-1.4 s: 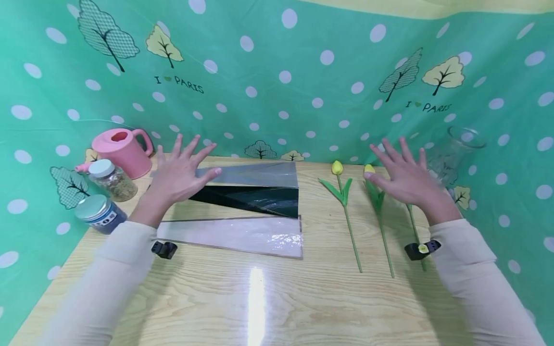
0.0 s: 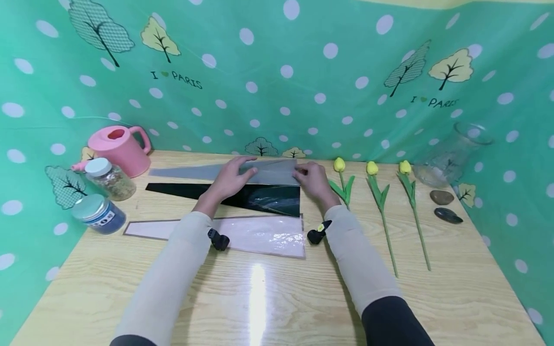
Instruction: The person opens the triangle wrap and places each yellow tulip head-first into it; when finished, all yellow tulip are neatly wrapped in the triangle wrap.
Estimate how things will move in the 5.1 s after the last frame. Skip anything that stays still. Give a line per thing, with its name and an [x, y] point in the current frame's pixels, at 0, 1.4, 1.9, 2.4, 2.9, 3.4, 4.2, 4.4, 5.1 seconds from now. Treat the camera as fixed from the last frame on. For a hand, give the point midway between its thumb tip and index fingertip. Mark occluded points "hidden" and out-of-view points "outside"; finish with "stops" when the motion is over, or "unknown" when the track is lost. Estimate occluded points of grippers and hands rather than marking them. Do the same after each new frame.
yellow tulip: [348, 204] [348, 204] [348, 204] [348, 204] [348, 207] [349, 207] [395, 152] [394, 151] [363, 161]
left hand: [253, 164] [270, 170] [268, 167] stops
right hand: [290, 169] [297, 166] [319, 165] [354, 206] [349, 215] [353, 217] [378, 167] [376, 161] [342, 162]

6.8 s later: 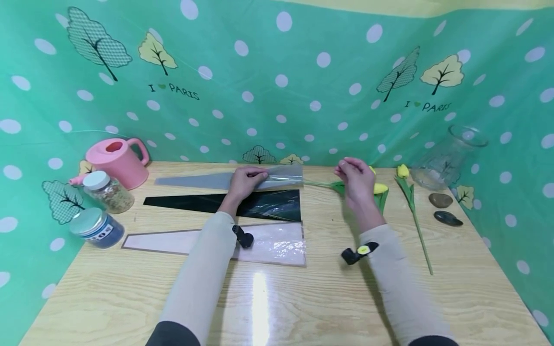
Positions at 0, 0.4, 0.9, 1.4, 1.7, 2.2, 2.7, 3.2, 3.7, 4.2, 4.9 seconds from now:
yellow tulip: [331, 185] [331, 185] [330, 185] [331, 185] [324, 179] [301, 178] [287, 182] [285, 182] [284, 182] [274, 178] [261, 177]
right hand: [339, 160] [361, 171] [365, 185] [361, 187] [354, 181] [327, 178] [310, 183] [324, 177] [326, 180] [319, 175] [303, 178]

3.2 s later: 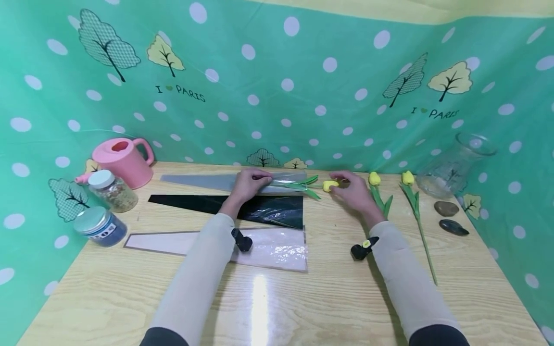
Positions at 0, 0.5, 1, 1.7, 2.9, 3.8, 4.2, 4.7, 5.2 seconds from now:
yellow tulip: [289, 185] [288, 185] [278, 181] [264, 180] [247, 177] stops
left hand: [269, 177] [268, 177] [269, 176] [271, 176] [270, 174] [267, 172] [266, 173] [266, 200] [264, 205]
right hand: [328, 182] [330, 185] [323, 179] [306, 182] [301, 178] [295, 211] [296, 211] stops

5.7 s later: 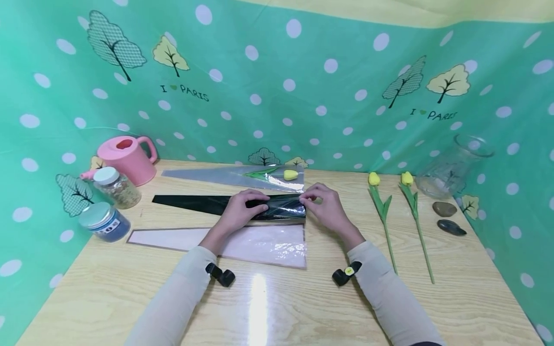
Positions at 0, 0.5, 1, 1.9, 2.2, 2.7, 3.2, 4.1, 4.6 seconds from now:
yellow tulip: [384, 222] [384, 222] [384, 222] [382, 223] [381, 223] [392, 207] [394, 199] [342, 205] [337, 213]
right hand: [298, 201] [298, 200] [319, 195] [386, 233] [386, 234] [386, 219] [381, 205] [325, 206] [323, 203]

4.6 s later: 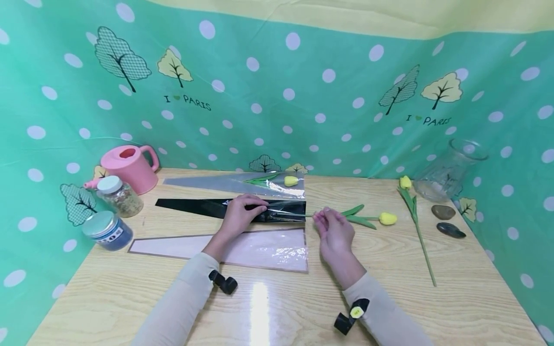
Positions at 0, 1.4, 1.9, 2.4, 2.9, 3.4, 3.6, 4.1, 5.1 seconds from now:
yellow tulip: [338, 217] [336, 216] [330, 215] [302, 212] [283, 214] [283, 214] [284, 214] [277, 212] [246, 210]
right hand: [324, 208] [372, 217] [363, 218] [332, 214] [315, 216] [332, 216] [335, 218] [327, 213] [295, 212]

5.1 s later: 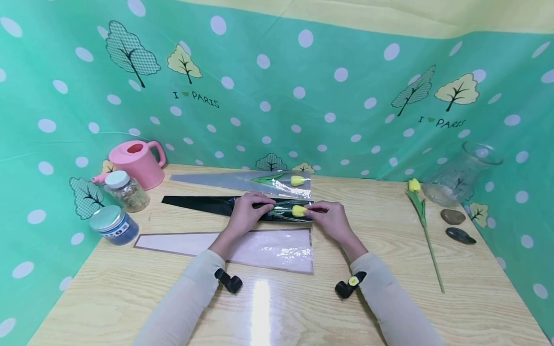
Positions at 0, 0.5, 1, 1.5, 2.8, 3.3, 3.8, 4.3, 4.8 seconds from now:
left hand: [271, 205] [271, 205] [270, 205] [270, 205] [277, 244] [276, 245] [275, 243] stops
right hand: [302, 212] [314, 215] [307, 242] [304, 249] [306, 243] [319, 235] [432, 229] [428, 239] [420, 237]

